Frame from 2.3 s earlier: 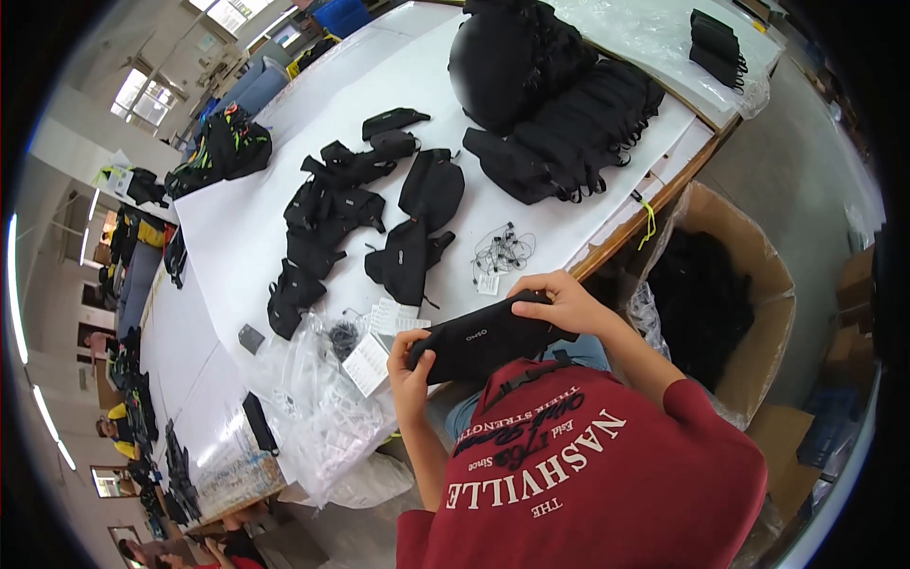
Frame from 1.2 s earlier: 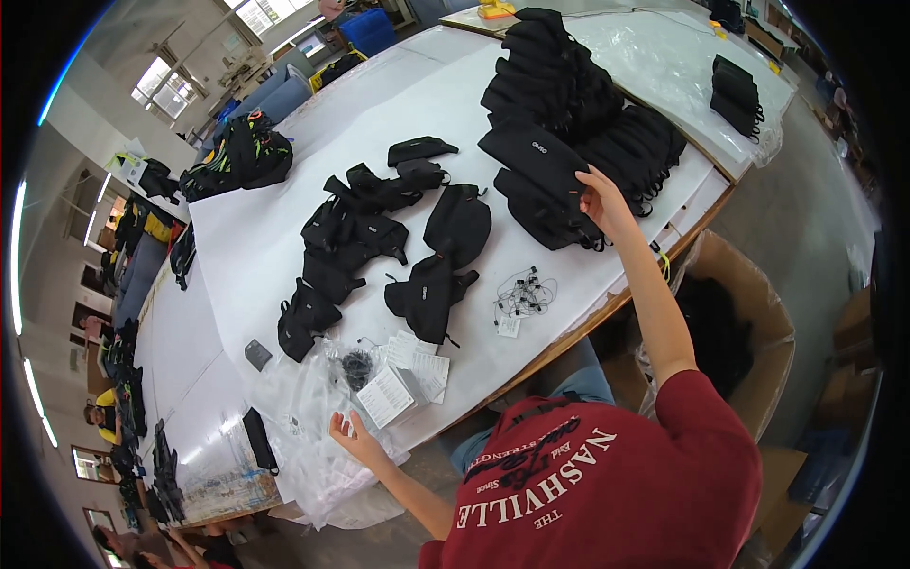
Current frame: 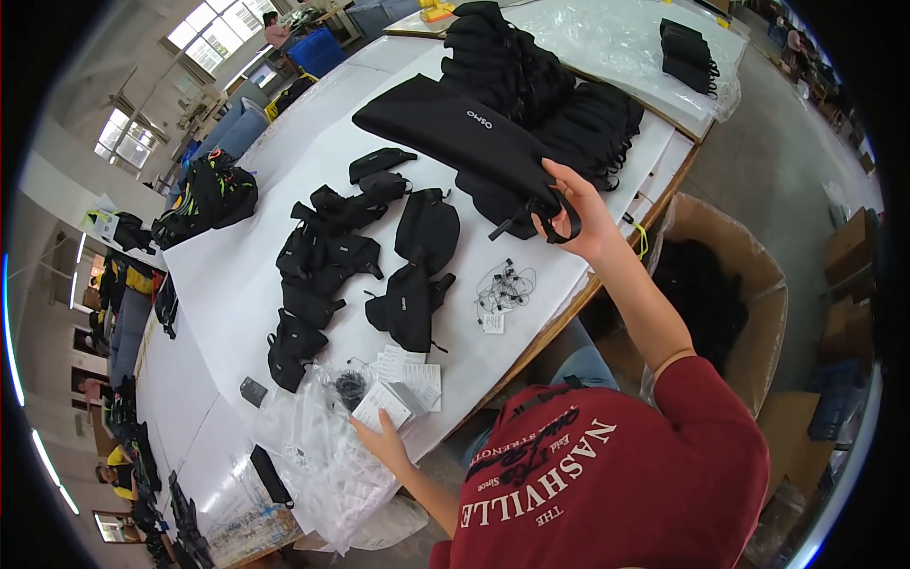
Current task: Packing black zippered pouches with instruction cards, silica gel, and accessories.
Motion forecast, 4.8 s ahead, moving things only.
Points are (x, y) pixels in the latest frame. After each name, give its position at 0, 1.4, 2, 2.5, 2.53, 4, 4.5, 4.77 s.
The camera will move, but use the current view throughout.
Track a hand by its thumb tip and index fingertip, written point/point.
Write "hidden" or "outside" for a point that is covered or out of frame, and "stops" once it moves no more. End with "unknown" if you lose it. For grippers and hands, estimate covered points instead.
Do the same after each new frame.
black zippered pouch: (462, 135) (514, 174) stops
printed instruction card: (381, 408) (378, 410) (463, 372) (471, 358) (471, 356) (478, 374) (482, 347) (498, 335)
black tag string: hidden hidden (507, 271) (482, 268) (480, 266) (483, 354) (472, 341) (504, 319)
left hand: (380, 411)/(349, 416) (369, 409)/(361, 409) (453, 366)/(445, 369) (492, 360)/(479, 343) (489, 356)/(477, 339) (466, 365)/(470, 357) (463, 330)/(464, 331) (423, 272)/(404, 264)
right hand: (541, 159)/(524, 168) (532, 284)/(531, 279) (519, 275)/(521, 270) (494, 270)/(497, 270) (492, 280)/(495, 278) (492, 357)/(490, 347) (493, 349)/(498, 353) (507, 337)/(512, 339)

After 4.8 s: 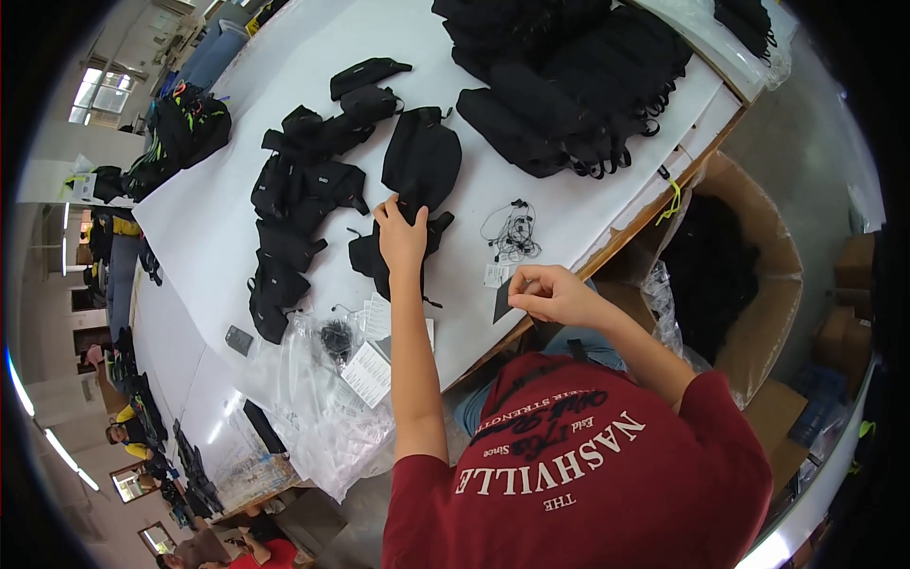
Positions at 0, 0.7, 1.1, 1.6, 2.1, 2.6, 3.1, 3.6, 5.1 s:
black zippered pouch: (387, 253) (447, 298) (449, 293) (446, 297) (447, 296) (451, 297) (448, 304) (461, 317) (459, 292)
printed instruction card: (503, 299) (471, 335) (473, 328) (485, 340) (488, 344) (497, 347) hidden hidden (485, 320)
black tag string: (512, 280) (463, 333) (469, 324) (479, 325) (475, 328) (481, 331) hidden hidden hidden
left hand: (419, 206)/(397, 196) (463, 341)/(455, 345) (463, 331)/(461, 325) (462, 341)/(460, 337) (475, 334)/(471, 335) (481, 334)/(476, 334) (521, 366)/(516, 364) (475, 342)/(457, 323) (458, 323)/(445, 322)
right hand: (513, 303)/(519, 304) (479, 339)/(478, 332) (492, 336)/(487, 325) (504, 314)/(507, 308) (488, 322)/(491, 323) (487, 331)/(496, 329) (468, 338)/(463, 316) (497, 326)/(496, 317) (511, 315)/(516, 306)

